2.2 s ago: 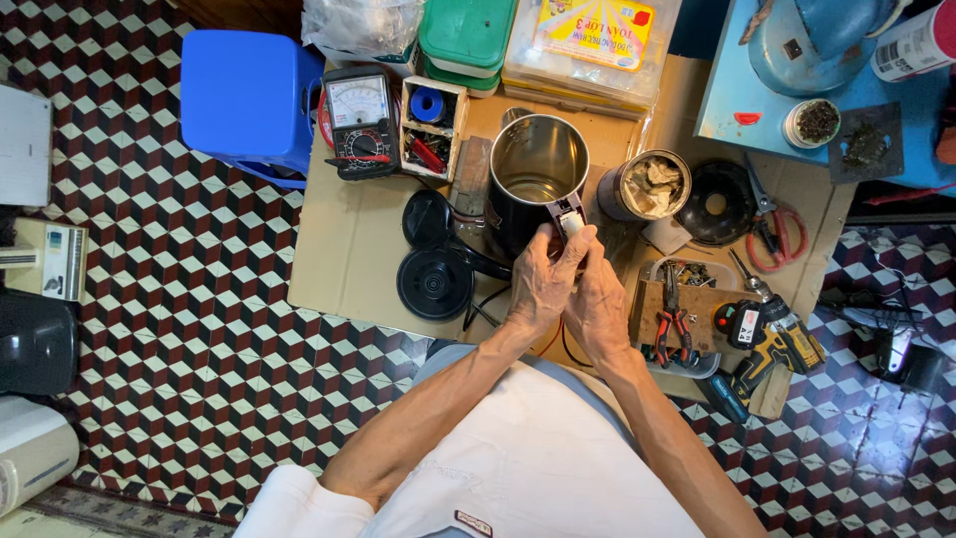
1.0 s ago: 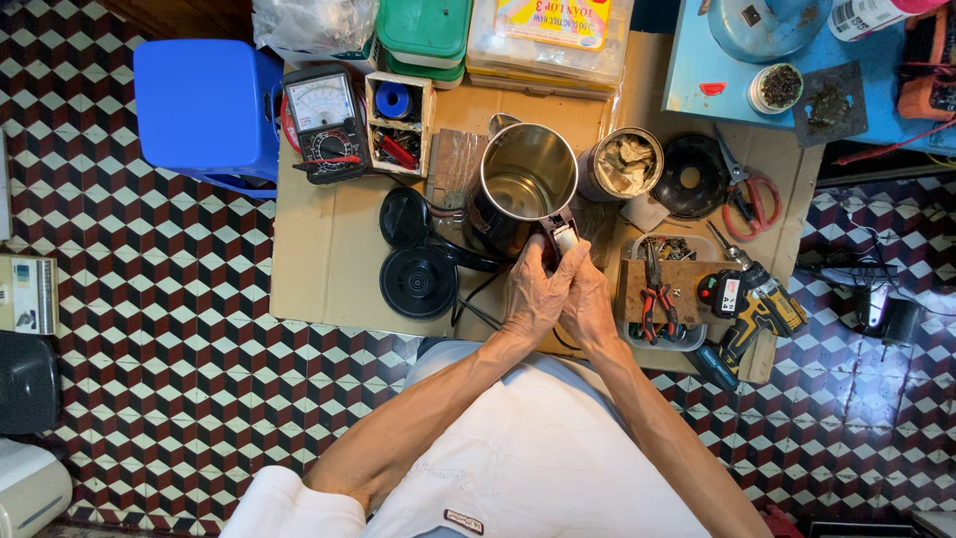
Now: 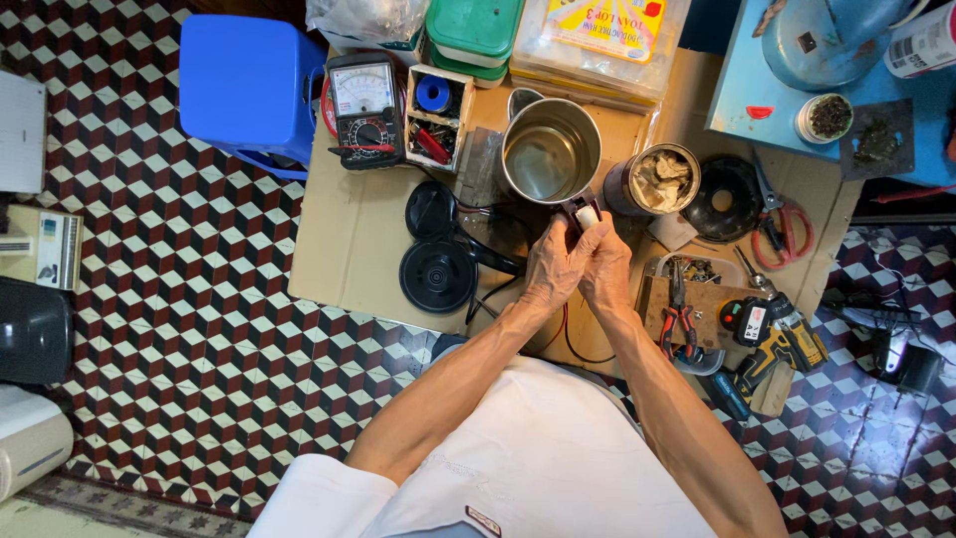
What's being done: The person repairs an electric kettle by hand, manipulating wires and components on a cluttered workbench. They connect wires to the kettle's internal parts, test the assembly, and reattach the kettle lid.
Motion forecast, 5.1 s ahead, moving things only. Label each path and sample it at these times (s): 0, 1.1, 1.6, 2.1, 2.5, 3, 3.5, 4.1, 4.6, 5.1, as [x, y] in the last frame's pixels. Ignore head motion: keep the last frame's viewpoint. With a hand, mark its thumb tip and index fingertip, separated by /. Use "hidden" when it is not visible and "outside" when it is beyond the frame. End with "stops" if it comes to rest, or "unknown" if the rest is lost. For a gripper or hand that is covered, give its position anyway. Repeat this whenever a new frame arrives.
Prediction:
black kettle lid with handle cover: [438, 218] [438, 218] [438, 218] [438, 218] [463, 210] [466, 208] [483, 221] [507, 236] [504, 267] [507, 278]
left hand: [602, 227]/[581, 219] [597, 212]/[575, 219] [591, 227]/[577, 217] [426, 241]/[428, 241] [464, 232]/[486, 203] [449, 217]/[469, 188] [482, 208]/[484, 197] [476, 242]/[497, 217] [482, 275]/[510, 248] [485, 280]/[506, 247]
right hand: [567, 233]/[581, 223] [566, 235]/[582, 210] [592, 304]/[621, 273] [554, 334]/[570, 313] [567, 348]/[585, 330] [579, 354]/[594, 337] [571, 323]/[586, 306] [561, 292]/[581, 265] [543, 301]/[549, 284] [546, 323]/[559, 303]

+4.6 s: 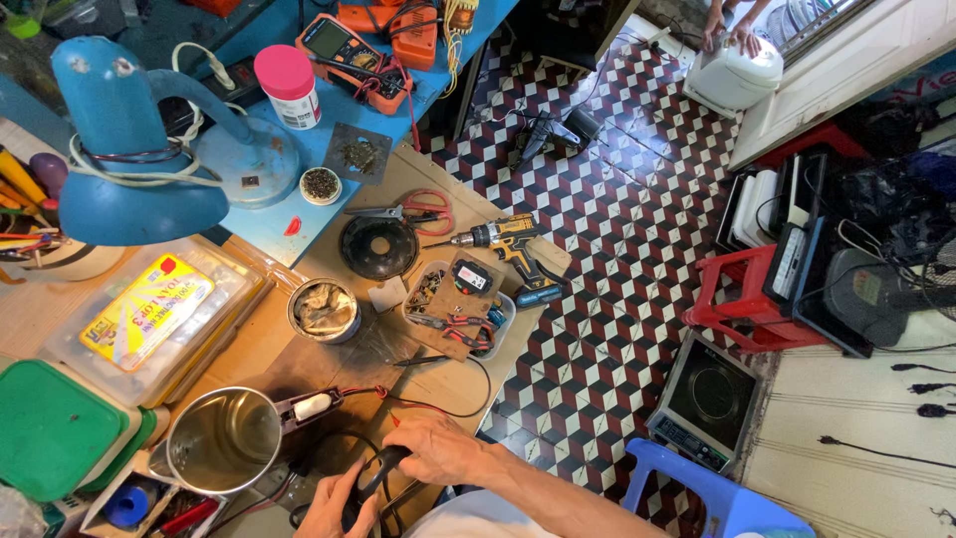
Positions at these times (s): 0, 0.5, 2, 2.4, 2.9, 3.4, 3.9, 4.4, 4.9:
black kettle lid with handle cover: [358, 496] [353, 518] [215, 450] [226, 439] [222, 439] [226, 432] [242, 419] [244, 425] [237, 428]
left hand: [376, 501]/[361, 460] [367, 518]/[345, 480] [172, 428]/[163, 417] [187, 418]/[174, 408] [175, 422]/[166, 416] [187, 417]/[175, 407] [193, 409]/[183, 404] [196, 417]/[176, 416] [192, 424]/[167, 426]
right hand: [405, 467]/[393, 453] [410, 491]/[401, 464] [355, 402]/[340, 369] [361, 402]/[343, 371] [355, 403]/[333, 368] [352, 399]/[339, 362] [361, 386]/[339, 355] [361, 393]/[332, 363] [356, 396]/[337, 376]

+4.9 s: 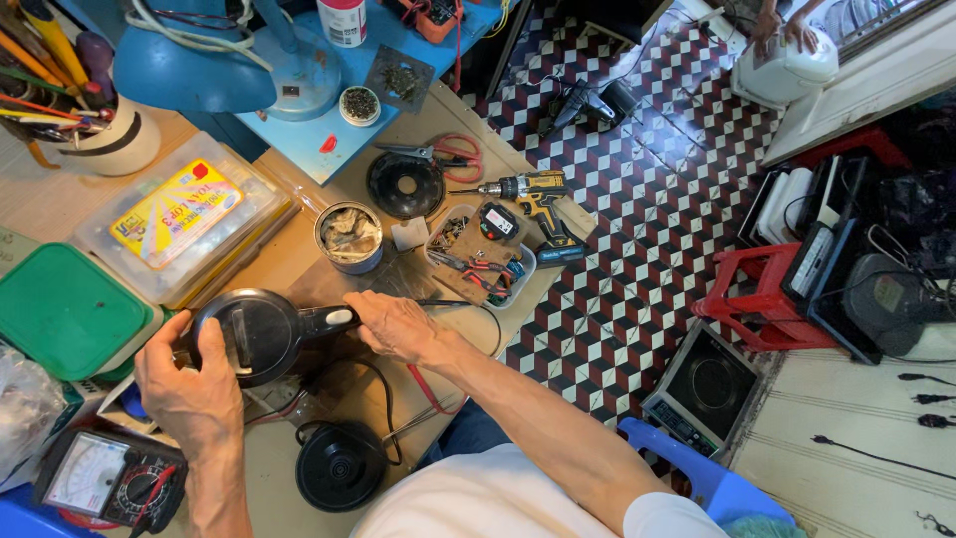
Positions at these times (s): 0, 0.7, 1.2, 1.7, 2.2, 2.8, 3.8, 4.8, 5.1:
black kettle lid with handle cover: [254, 335] [243, 341] [245, 339] [251, 329] [258, 329] [257, 324] [250, 342] [209, 350] [236, 345]
left hand: [210, 327]/[186, 325] [206, 334]/[172, 329] [213, 337]/[174, 329] [229, 331]/[175, 315] [291, 360]/[199, 324] [328, 340]/[324, 301] [240, 349]/[194, 352] [209, 367]/[211, 354] [237, 368]/[237, 354]
right hand: [366, 327]/[351, 305] [359, 334]/[338, 310] [367, 338]/[338, 307] [372, 331]/[346, 295] [375, 316]/[346, 294] [374, 322]/[357, 301] [376, 332]/[371, 305] [360, 330]/[345, 301] [369, 328]/[357, 298]

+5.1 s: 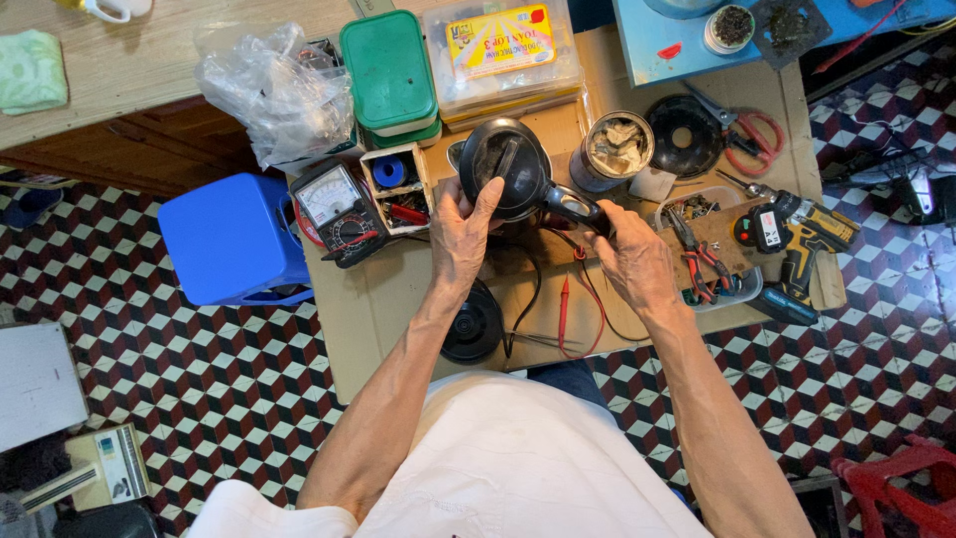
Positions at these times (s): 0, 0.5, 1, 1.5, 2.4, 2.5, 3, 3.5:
left hand: [496, 191]/[491, 180] [498, 184]/[484, 173] [513, 189]/[497, 178] [508, 187]/[486, 179] [512, 190]/[480, 183] [513, 192]/[468, 168] [504, 206]/[459, 171] [473, 255]/[469, 228]
right hand: [590, 235]/[599, 203] [587, 239]/[593, 205] [578, 236]/[586, 208] [600, 233]/[586, 205] [591, 230]/[577, 205] [595, 233]/[579, 204] [581, 227]/[569, 209] [540, 272]/[539, 241]

